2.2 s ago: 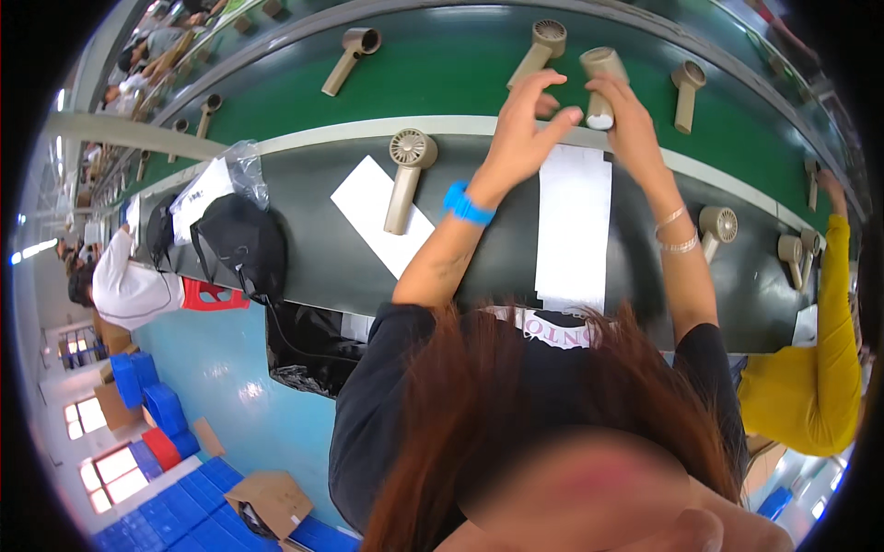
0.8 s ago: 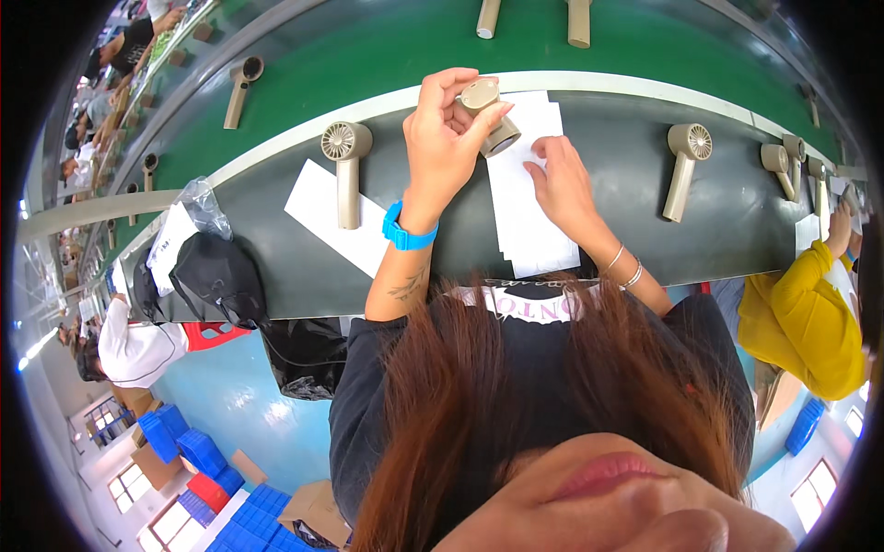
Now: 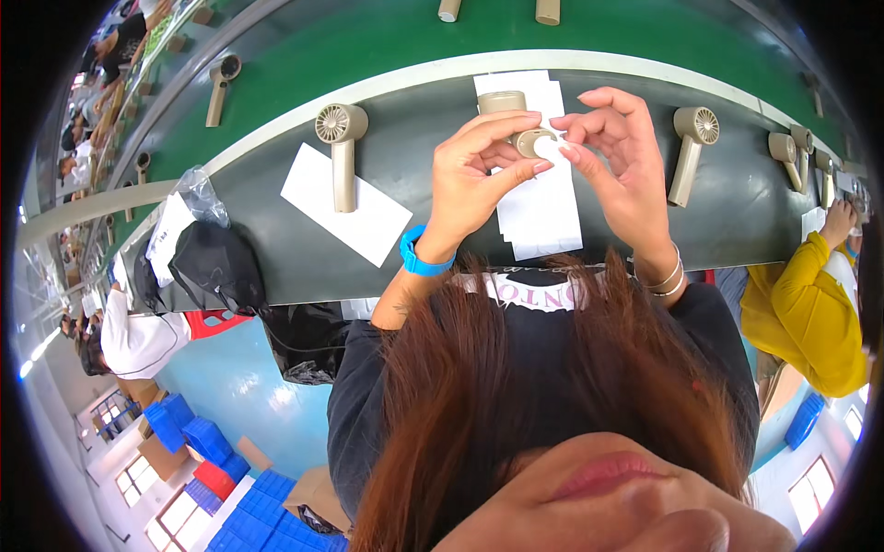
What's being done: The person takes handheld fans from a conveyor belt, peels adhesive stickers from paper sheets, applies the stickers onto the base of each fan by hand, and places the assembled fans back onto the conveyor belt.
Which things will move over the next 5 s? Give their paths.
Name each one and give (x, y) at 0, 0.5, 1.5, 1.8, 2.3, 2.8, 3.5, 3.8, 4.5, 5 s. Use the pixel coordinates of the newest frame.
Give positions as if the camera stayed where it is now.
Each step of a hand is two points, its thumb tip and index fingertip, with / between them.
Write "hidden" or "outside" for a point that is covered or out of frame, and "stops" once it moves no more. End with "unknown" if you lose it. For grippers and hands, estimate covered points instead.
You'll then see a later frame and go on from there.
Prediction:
beige handheld fan: (514, 119) (512, 121) (512, 119) (511, 119) (515, 118) (523, 119) (504, 15) outside (527, 3) (527, 3)
beige handheld fan: (548, 11) (548, 11) (548, 11) (548, 11) (548, 11) (548, 11) (548, 11) outside (467, 81) (459, 85)
left hand: (535, 165)/(532, 117) (539, 176)/(541, 126) (541, 173)/(544, 133) (543, 175)/(544, 133) (543, 171)/(547, 135) (555, 167)/(559, 138) (521, 54)/(503, 37) (404, 35)/(400, 21) (482, 76)/(464, 49) (475, 82)/(451, 50)
right hand: (567, 147)/(585, 102) (564, 154)/(580, 111) (567, 152)/(581, 115) (567, 152)/(581, 115) (567, 155)/(582, 117) (584, 156)/(595, 111) (527, 24)/(507, 24) outside (513, 148)/(514, 139) (520, 154)/(521, 148)

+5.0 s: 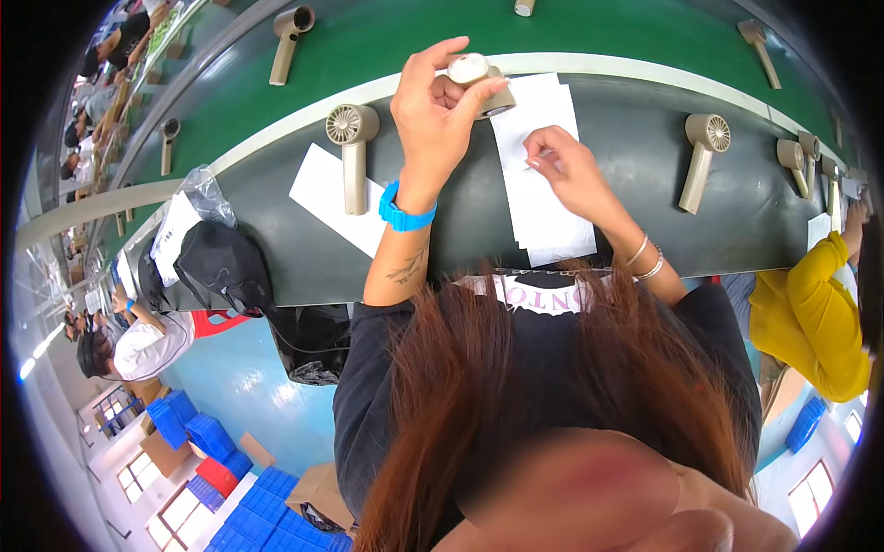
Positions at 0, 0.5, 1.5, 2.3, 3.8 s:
beige handheld fan: (481, 86) (515, 106) (511, 101) (511, 99) (349, 50)
small white sticker: (530, 163) (546, 140) (540, 139) (544, 136) hidden
left hand: (494, 83)/(469, 49) (536, 156)/(532, 109) (531, 152)/(535, 114) (537, 150)/(538, 117) (375, 130)/(347, 119)
right hand: (535, 156)/(536, 150) (568, 137)/(583, 95) (561, 139)/(581, 101) (565, 140)/(583, 98) (518, 136)/(522, 132)

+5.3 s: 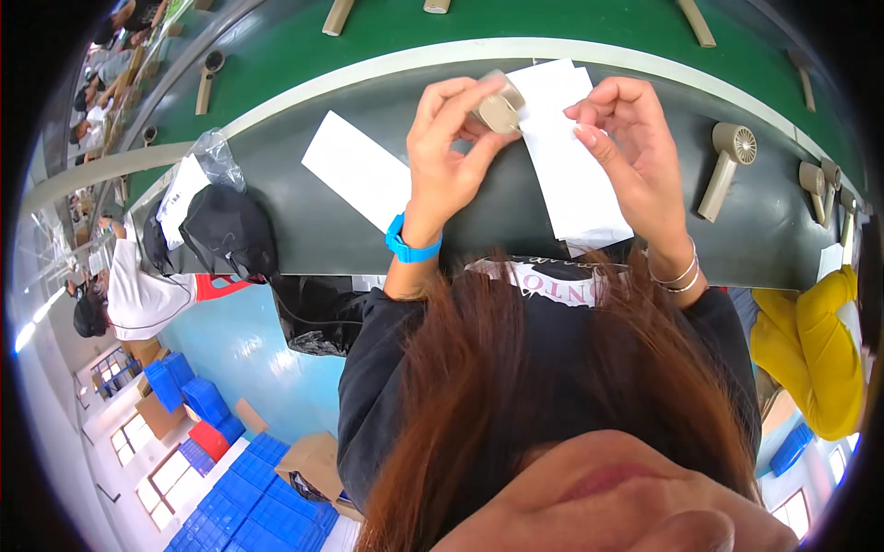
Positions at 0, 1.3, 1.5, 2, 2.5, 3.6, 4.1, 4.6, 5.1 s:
beige handheld fan: (499, 105) (490, 116) (488, 113) (489, 106) (467, 100) (441, 28) outside stops
stack of white sticker sheets: (568, 159) (568, 159) (568, 159) (568, 159) (568, 159) (568, 159) (568, 159) (568, 159) (580, 188)
white sticker sheet: hidden (350, 236) (350, 236) (350, 236) (350, 236) (350, 236) (350, 236) (346, 212) (559, 116)
small white sticker: (566, 126) (519, 144) (518, 142) (524, 143) (515, 139) hidden hidden hidden hidden
left hand: (509, 130)/(488, 79) (515, 159)/(496, 121) (516, 159)/(497, 122) (518, 158)/(505, 122) (513, 153)/(497, 117) (386, 117)/(390, 87) (546, 236)/(553, 226) (467, 327)/(477, 297) (544, 162)/(532, 119)
right hand: (579, 129)/(590, 95) (541, 135)/(555, 111) (540, 133)/(554, 110) (544, 135)/(557, 108) (537, 136)/(545, 89) (497, 52)/(454, 34) (387, 111)/(350, 103) (388, 209)/(367, 208) (582, 182)/(577, 136)

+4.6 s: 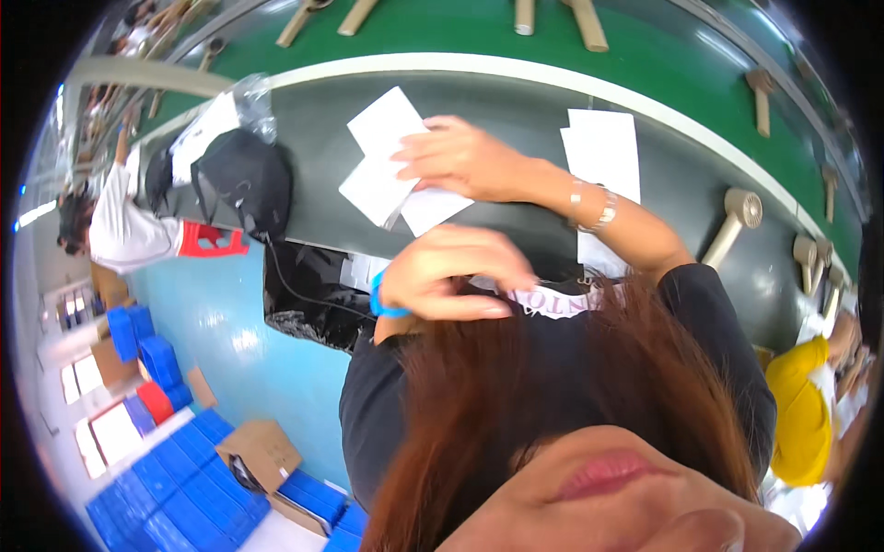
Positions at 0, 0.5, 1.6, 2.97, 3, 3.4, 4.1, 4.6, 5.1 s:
beige handheld fan: (587, 23) (587, 23) (587, 23) (533, 128) (540, 137) (553, 172) (572, 172) (646, 149) (652, 141)
stack of white sticker sheets: (604, 179) (610, 217) (613, 189) (624, 201) stops
white sticker sheet: (383, 186) (599, 152) (568, 169) (580, 197) (580, 197) hidden hidden hidden hidden
small white sticker: hidden hidden hidden hidden hidden hidden (634, 169) (633, 174) (616, 176)
left hand: (501, 312)/(518, 284) (578, 188)/(574, 150) (555, 220)/(554, 175) (531, 51)/(548, 52) (552, 75)/(568, 82) (588, 139)/(601, 149) (595, 133)/(603, 131) (595, 171)/(608, 141) (598, 191)/(614, 153)
right hand: (429, 193)/(409, 186) (608, 213)/(615, 171) (638, 186)/(659, 161) (609, 174)/(611, 163) (609, 174)/(610, 163) (607, 176)/(609, 168) (641, 173)/(643, 169) (650, 186)/(679, 155) (633, 185)/(659, 158)

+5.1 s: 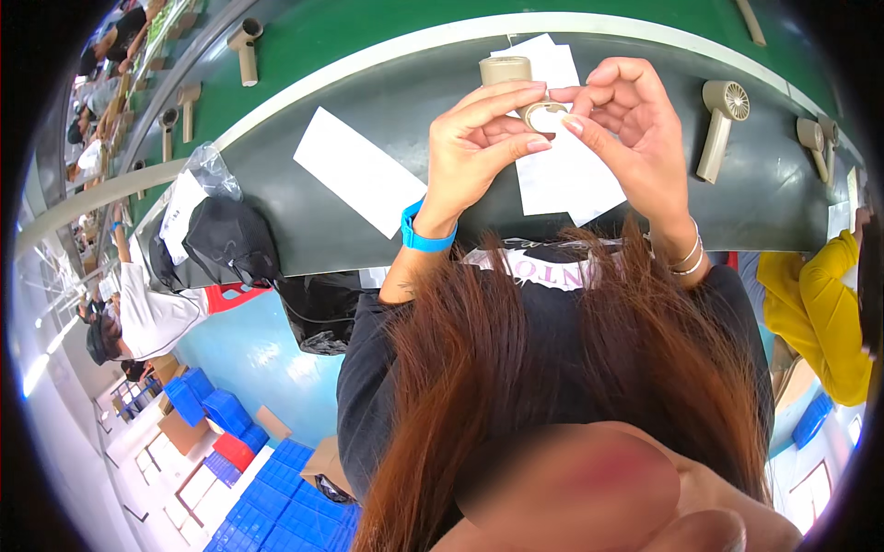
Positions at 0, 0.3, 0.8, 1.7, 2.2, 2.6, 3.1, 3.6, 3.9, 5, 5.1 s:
beige handheld fan: (519, 87) (523, 86) (528, 82) (527, 82) (526, 82) outside outside outside stops
beige handheld fan: outside outside outside outside outside outside (554, 4) (487, 46) (491, 56) (525, 74) (524, 76)
right hand: (571, 123)/(591, 80) (571, 123)/(592, 83) (572, 122)/(591, 83) (573, 128)/(592, 86) (579, 110)/(580, 58) (518, 51)/(503, 5) outside (550, 92)/(554, 79) (549, 94)/(552, 84) (576, 101)/(589, 59) (574, 103)/(590, 62)

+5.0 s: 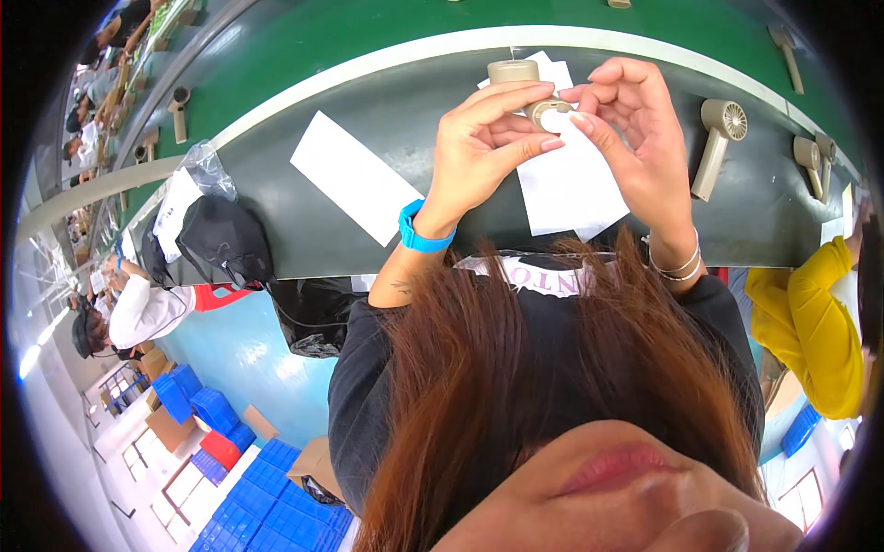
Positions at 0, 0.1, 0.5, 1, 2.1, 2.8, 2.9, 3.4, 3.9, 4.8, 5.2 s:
right hand: (576, 119)/(591, 78) (574, 121)/(592, 81) (572, 123)/(591, 85) (575, 124)/(594, 90) (579, 124)/(597, 90) (574, 121)/(594, 87) (574, 123)/(594, 88) (573, 123)/(591, 89) (580, 126)/(598, 95) stops

